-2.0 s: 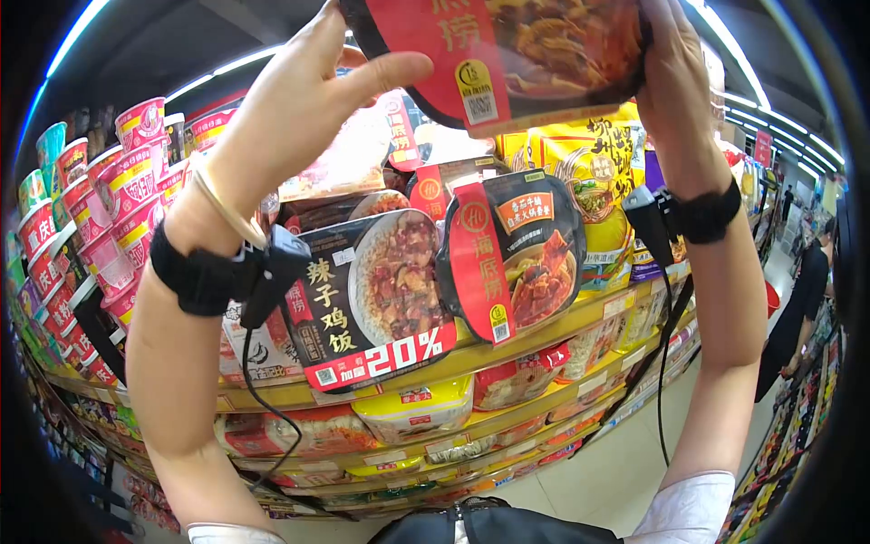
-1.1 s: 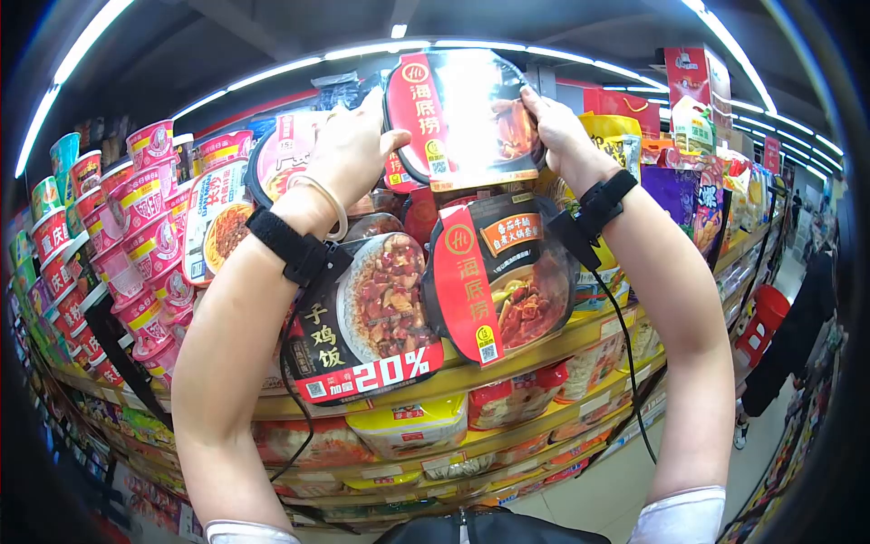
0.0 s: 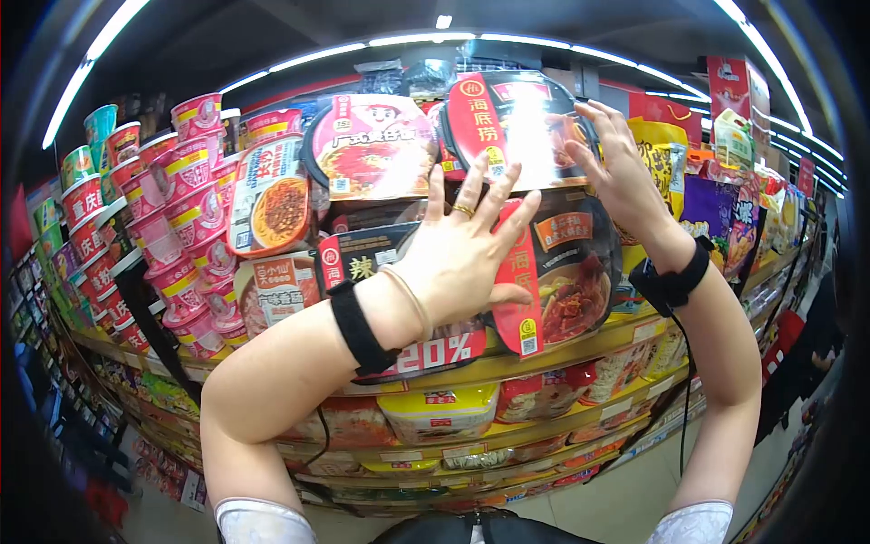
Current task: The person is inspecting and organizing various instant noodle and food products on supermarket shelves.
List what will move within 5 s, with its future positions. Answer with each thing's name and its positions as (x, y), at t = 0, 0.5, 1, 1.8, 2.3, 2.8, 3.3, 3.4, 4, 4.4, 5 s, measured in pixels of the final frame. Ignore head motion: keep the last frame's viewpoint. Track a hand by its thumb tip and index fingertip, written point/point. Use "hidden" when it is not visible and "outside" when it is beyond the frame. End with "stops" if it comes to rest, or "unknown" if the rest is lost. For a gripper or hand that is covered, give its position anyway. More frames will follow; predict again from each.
left hand: (525, 280)/(528, 179) (361, 122)/(322, 91) (341, 133)/(322, 103) (317, 126)/(317, 116) (311, 126)/(310, 118) (317, 122)/(320, 114) (291, 141)/(288, 112) (279, 151)/(276, 119) (250, 287)/(245, 244) (255, 318)/(234, 257) (255, 320)/(232, 261)
right hand: (573, 141)/(583, 105) (512, 208)/(515, 158) (520, 221)/(523, 178) (528, 226)/(528, 180) (550, 203)/(541, 173) (558, 192)/(538, 170) (556, 197)/(538, 171) (556, 199)/(535, 171) (521, 218)/(498, 177) (287, 284)/(255, 241) (276, 283)/(260, 246)

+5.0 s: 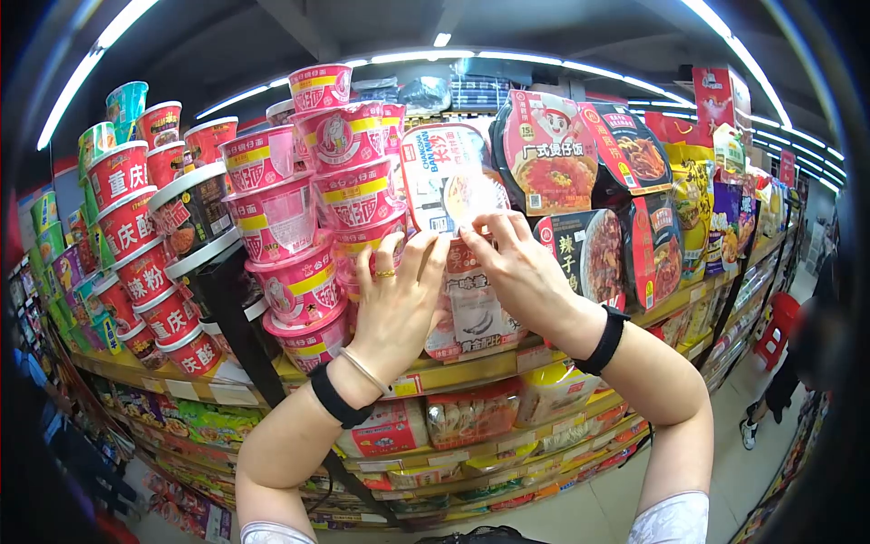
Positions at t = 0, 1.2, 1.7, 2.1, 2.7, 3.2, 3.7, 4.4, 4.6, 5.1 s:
left hand: (439, 309)/(446, 238) (440, 311)/(449, 240) (304, 308)/(273, 251) (237, 294)/(203, 254) (234, 296)/(209, 266) (233, 294)/(207, 265) (238, 295)/(212, 265) (236, 294)/(211, 264) (234, 293)/(210, 262) (288, 304)/(273, 253)
right hand: (491, 261)/(475, 224) (507, 289)/(483, 245) (509, 296)/(474, 256) (437, 295)/(431, 221) (320, 169)/(420, 111) (355, 258)/(403, 212) (347, 256)/(408, 208) (348, 264)/(408, 217) (365, 270)/(395, 240) (387, 290)/(385, 285)

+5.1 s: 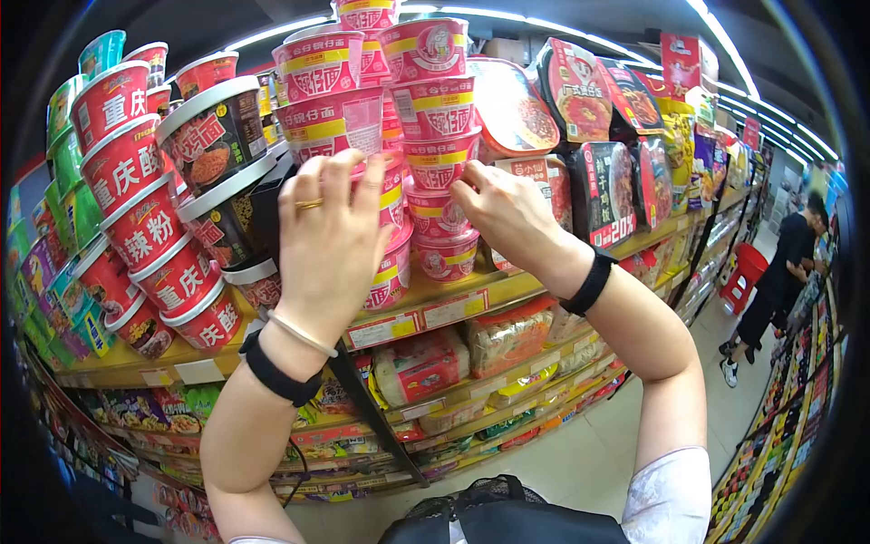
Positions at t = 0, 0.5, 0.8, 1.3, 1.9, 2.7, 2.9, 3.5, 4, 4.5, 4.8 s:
pink instant noodle cup with yellow band: (321, 65) (321, 65) (321, 65) (321, 65) (321, 65) (322, 68) (318, 65) (437, 163) (393, 314) (419, 281) (433, 240)
left hand: (375, 219)/(371, 156) (399, 245)/(409, 180) (397, 248)/(408, 180) (397, 255)/(402, 184) (295, 221)/(268, 168) (298, 224)/(264, 180) (297, 224)/(263, 180) (331, 256)/(258, 185) (405, 363)/(345, 261) (409, 335)/(362, 240) (418, 323)/(337, 177)
right hand: (474, 199)/(472, 194) (468, 194)/(470, 189) (476, 194)/(476, 188) (481, 202)/(471, 189) (481, 193)/(468, 182) (261, 71)/(330, 39) (261, 69)/(316, 42) (416, 236)/(430, 74) (410, 365)/(394, 221) (429, 338)/(434, 188) (461, 305)/(460, 127)

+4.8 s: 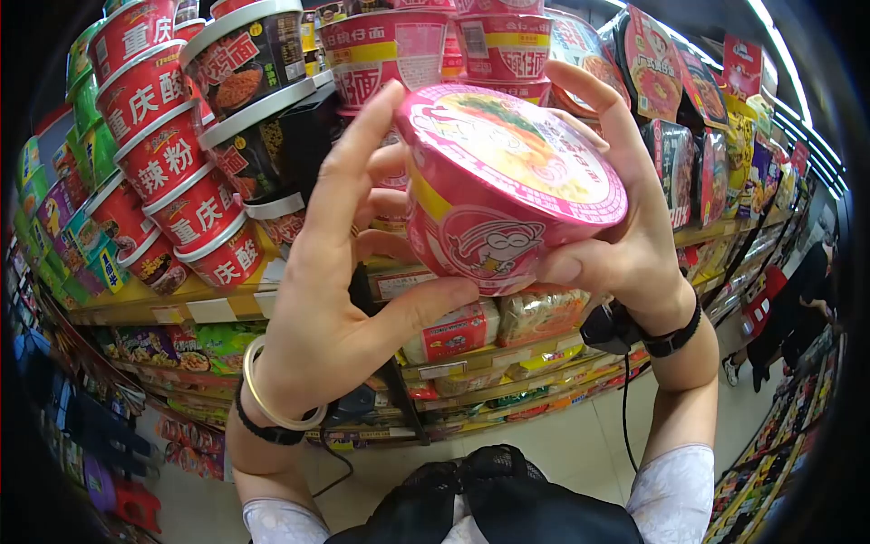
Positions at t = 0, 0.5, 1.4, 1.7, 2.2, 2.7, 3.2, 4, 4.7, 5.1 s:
pink instant noodle cup with yellow band: (503, 188) (487, 211) (518, 218) (530, 210) (518, 209) (492, 204) (473, 206) (454, 230) (453, 241) (449, 253)
left hand: (470, 289)/(390, 94) (471, 318)/(383, 126) (500, 320)/(443, 170) (522, 310)/(461, 152) (491, 313)/(418, 130) (474, 298)/(384, 130) (456, 287)/(370, 143) (443, 275)/(390, 178) (436, 276)/(396, 200) (419, 274)/(388, 216)
right hand: (545, 279)/(545, 64) (532, 290)/(522, 98) (568, 345)/(558, 105) (576, 350)/(583, 94) (610, 335)/(553, 110) (585, 257)/(540, 110) (539, 261)/(518, 118) (505, 250)/(479, 161) (498, 257)/(480, 189) (507, 272)/(495, 199)

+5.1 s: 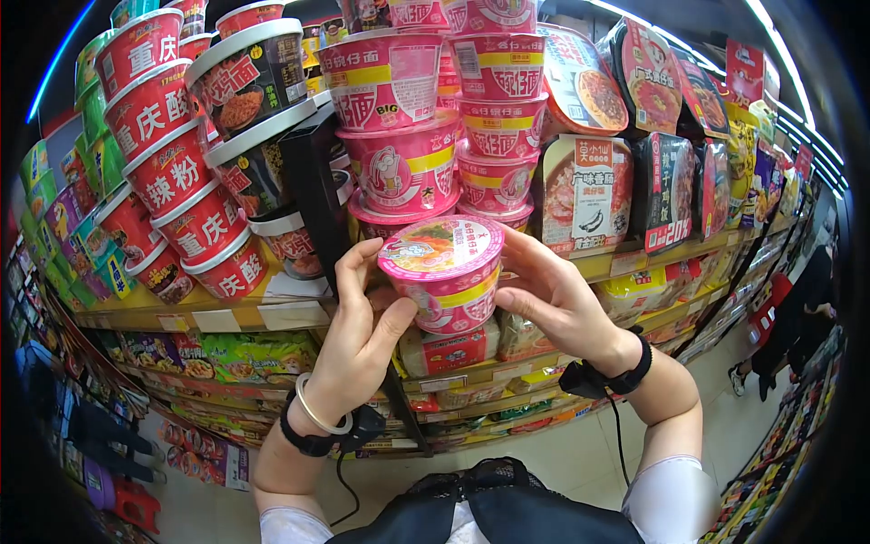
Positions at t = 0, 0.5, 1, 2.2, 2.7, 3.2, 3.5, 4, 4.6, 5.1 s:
pink instant noodle cup with yellow band: (443, 272) (449, 292) (461, 311) (460, 322) (429, 320) outside outside outside outside outside
left hand: (412, 292)/(384, 235) (396, 284)/(420, 253) (412, 293)/(427, 263) (459, 378)/(403, 285) (434, 381)/(383, 277) (351, 278)/(280, 204) (352, 253)/(288, 191) (355, 252)/(293, 200) (355, 253)/(296, 203) (358, 258)/(302, 211)
right hand: (498, 291)/(488, 219) (501, 297)/(496, 239) (492, 334)/(495, 257) (495, 333)/(468, 260) (457, 357)/(472, 224) unknown

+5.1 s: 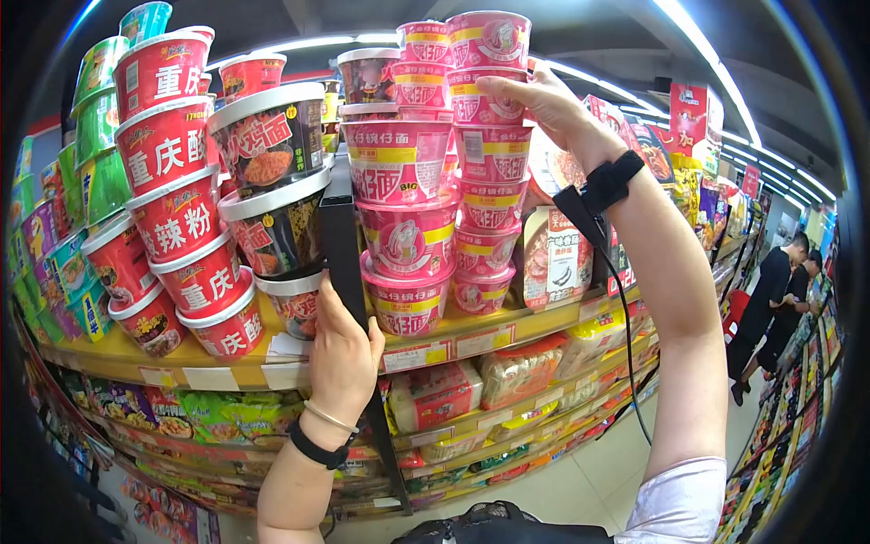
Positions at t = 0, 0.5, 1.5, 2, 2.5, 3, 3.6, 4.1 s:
right hand: (481, 88)/(498, 62) (504, 82)/(491, 67) (522, 88)/(534, 71) (480, 304)/(477, 269) (484, 353)/(464, 332) (474, 389)/(473, 343) (487, 390)/(497, 341) (492, 392)/(497, 342)

